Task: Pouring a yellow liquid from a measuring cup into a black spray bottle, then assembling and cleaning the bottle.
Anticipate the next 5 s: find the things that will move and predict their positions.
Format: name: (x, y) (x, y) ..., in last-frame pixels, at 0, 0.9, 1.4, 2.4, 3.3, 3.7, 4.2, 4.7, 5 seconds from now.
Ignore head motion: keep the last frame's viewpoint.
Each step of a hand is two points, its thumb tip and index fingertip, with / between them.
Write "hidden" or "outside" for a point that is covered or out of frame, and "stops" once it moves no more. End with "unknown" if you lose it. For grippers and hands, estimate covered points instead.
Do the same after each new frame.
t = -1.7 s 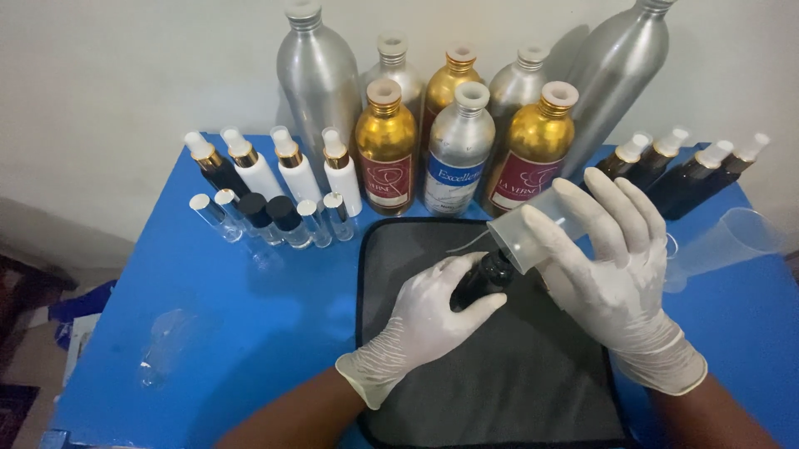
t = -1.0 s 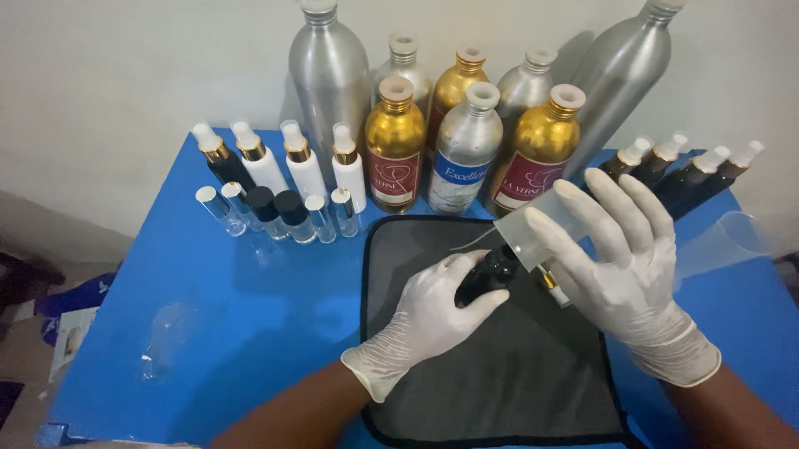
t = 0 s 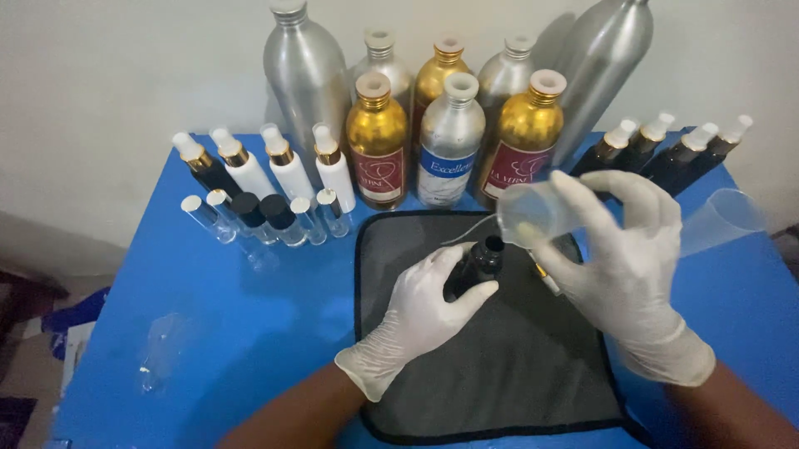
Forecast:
translucent plastic measuring cup: (543, 213) (686, 294) (727, 291) stops
black bottle: (473, 269) (469, 268) (469, 266) (451, 262) stops
white and gold spray pump with dip tube: (547, 277) (547, 277) (547, 277) (651, 227) (606, 247) (585, 236) (528, 219) (487, 235) (481, 228)
left hand: (493, 289)/(475, 250) (488, 289)/(469, 250) (489, 285)/(471, 248) (473, 280)/(455, 245) (475, 280)/(452, 242) (478, 279)/(460, 245) stops
right hand: (530, 237)/(557, 180) (661, 316)/(714, 287) (641, 349)/(660, 317) (617, 228)/(650, 203) (577, 258)/(605, 213) (571, 266)/(550, 226) (518, 242)/(502, 209) (483, 253)/(470, 234) (481, 247)/(468, 229)

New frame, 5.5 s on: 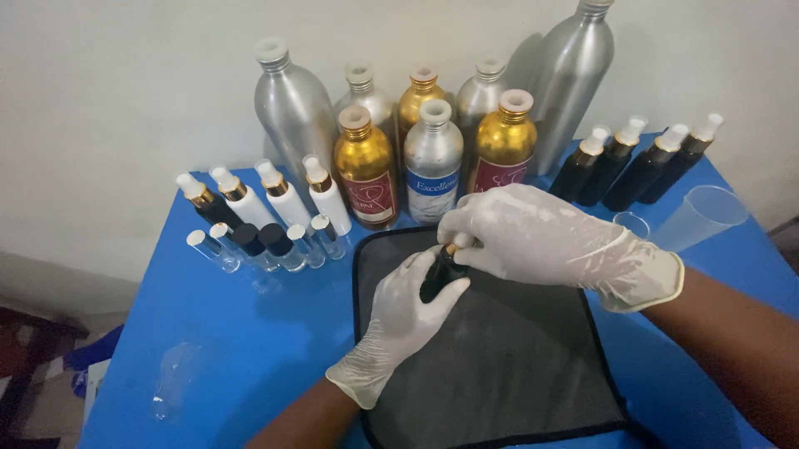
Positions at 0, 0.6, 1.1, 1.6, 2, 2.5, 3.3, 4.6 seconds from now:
white and gold spray pump with dip tube: (458, 243) (461, 244) (460, 245) (457, 245) (456, 246) (460, 242) (455, 242) (442, 229)
left hand: (465, 284)/(438, 252) (466, 290)/(445, 257) (464, 290)/(444, 259) (463, 290)/(439, 260) (463, 291)/(440, 255) (467, 290)/(444, 257) (462, 294)/(449, 253) (431, 264)/(436, 241)
right hand: (454, 266)/(445, 245) (438, 267)/(458, 245) (450, 271)/(450, 245) (443, 260)/(440, 236) (454, 261)/(441, 242) (448, 261)/(441, 227) (453, 267)/(453, 212) (473, 261)/(474, 253)

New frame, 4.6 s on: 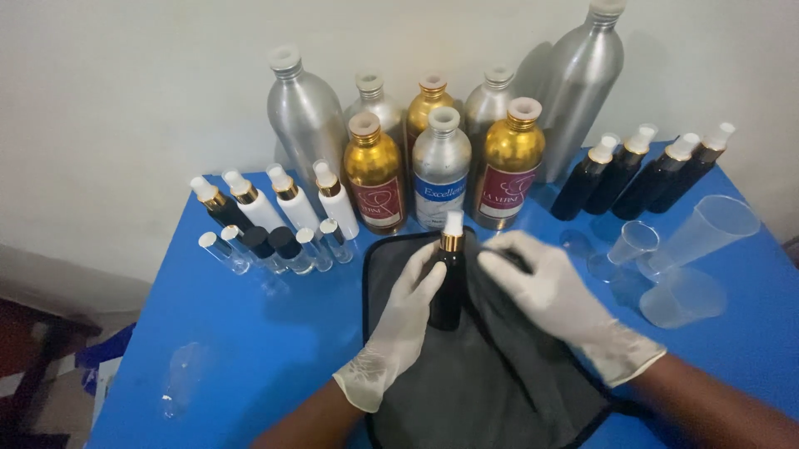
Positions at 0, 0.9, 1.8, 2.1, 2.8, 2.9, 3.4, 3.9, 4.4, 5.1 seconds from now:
black bottle: (447, 292) (446, 300) (445, 290) (441, 289) (442, 292) (443, 294) (443, 309) (441, 293) stops
white and gold spray pump with dip tube: (453, 233) (453, 238) (448, 241) (448, 245) stops
gray cloth with yellow underside: (484, 355) (476, 368) (474, 378) (471, 376) (469, 377) (467, 379) (470, 364) (471, 375) stops
left hand: (441, 267)/(447, 245) (429, 260)/(451, 250) (430, 255)/(455, 252) (425, 257)/(452, 257) stops
right hand: (484, 265)/(485, 257) (455, 316)/(444, 281) (456, 337)/(440, 312) (452, 326)/(442, 304) (451, 329)/(438, 302) (450, 351)/(435, 329) (453, 314)/(441, 286) (450, 335)/(437, 310) (452, 341)/(437, 317) (449, 346)/(434, 323)

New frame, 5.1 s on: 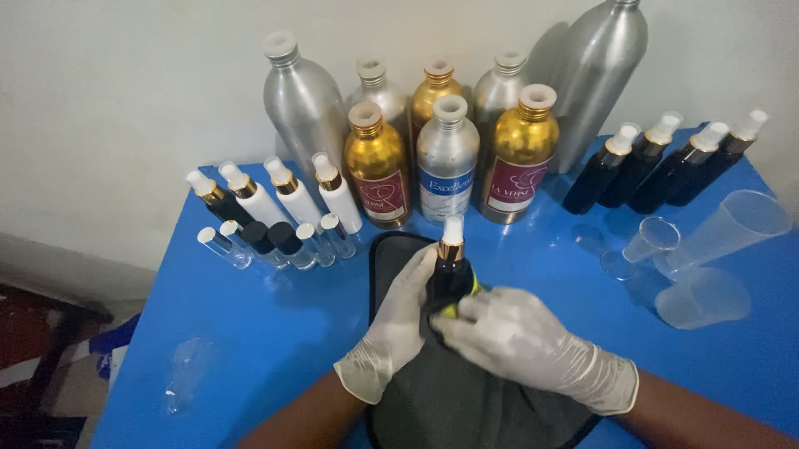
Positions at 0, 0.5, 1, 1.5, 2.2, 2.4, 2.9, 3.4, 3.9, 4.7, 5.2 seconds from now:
black bottle: (448, 287) (450, 306) (447, 311) (446, 284) (447, 284) (447, 308) (448, 315) (448, 288) (445, 280) (447, 305) (452, 312)
right hand: (453, 344)/(437, 319) (459, 312)/(449, 280) (458, 314)/(446, 285) (453, 338)/(439, 318) (455, 332)/(439, 309) (460, 314)/(447, 291) (464, 313)/(447, 289) (462, 345)/(439, 323) (460, 324)/(446, 302) (464, 316)/(448, 292) (466, 313)/(451, 291)

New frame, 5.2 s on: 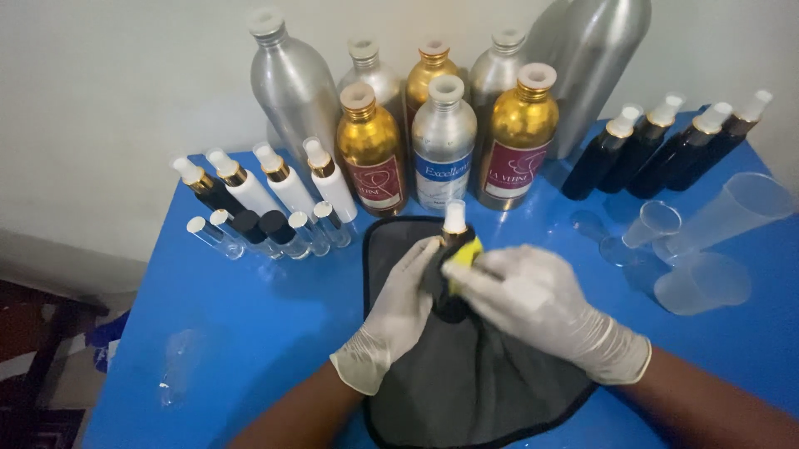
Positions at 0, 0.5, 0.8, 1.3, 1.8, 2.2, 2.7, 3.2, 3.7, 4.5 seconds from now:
black bottle: (449, 298) (447, 275) (443, 272) (449, 273) (447, 293) (447, 291) (447, 267) (441, 264) (450, 292) (450, 296)
right hand: (463, 300)/(447, 277) (459, 330)/(436, 311) (456, 316)/(438, 293) (460, 324)/(441, 306) (468, 289)/(453, 268) (467, 294)/(450, 270) (457, 322)/(437, 300) (457, 313)/(440, 292) (463, 286)/(452, 261) (466, 291)/(452, 269)

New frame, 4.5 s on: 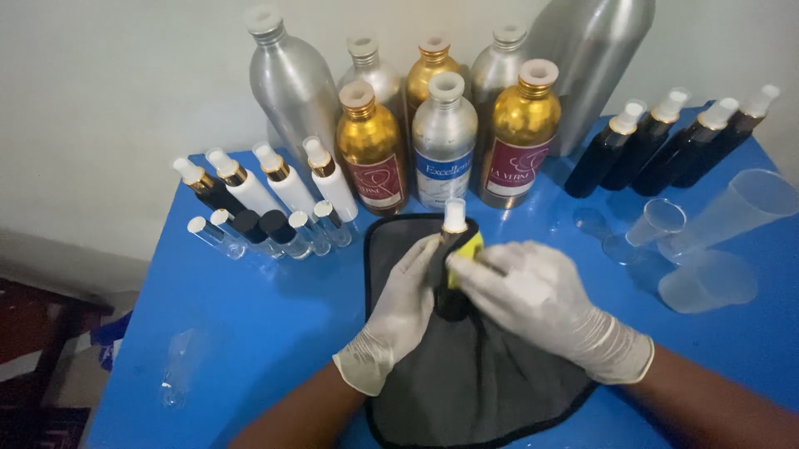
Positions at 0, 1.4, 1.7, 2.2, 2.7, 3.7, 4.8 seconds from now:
black bottle: (451, 294) (452, 288) (446, 266) (453, 292) (450, 268) (448, 269) (452, 297)
right hand: (467, 290)/(453, 268) (470, 292)/(460, 272) (465, 311)/(456, 293) (471, 295)/(466, 276) (462, 329)/(454, 312) (458, 316)/(451, 297) (465, 300)/(461, 282)

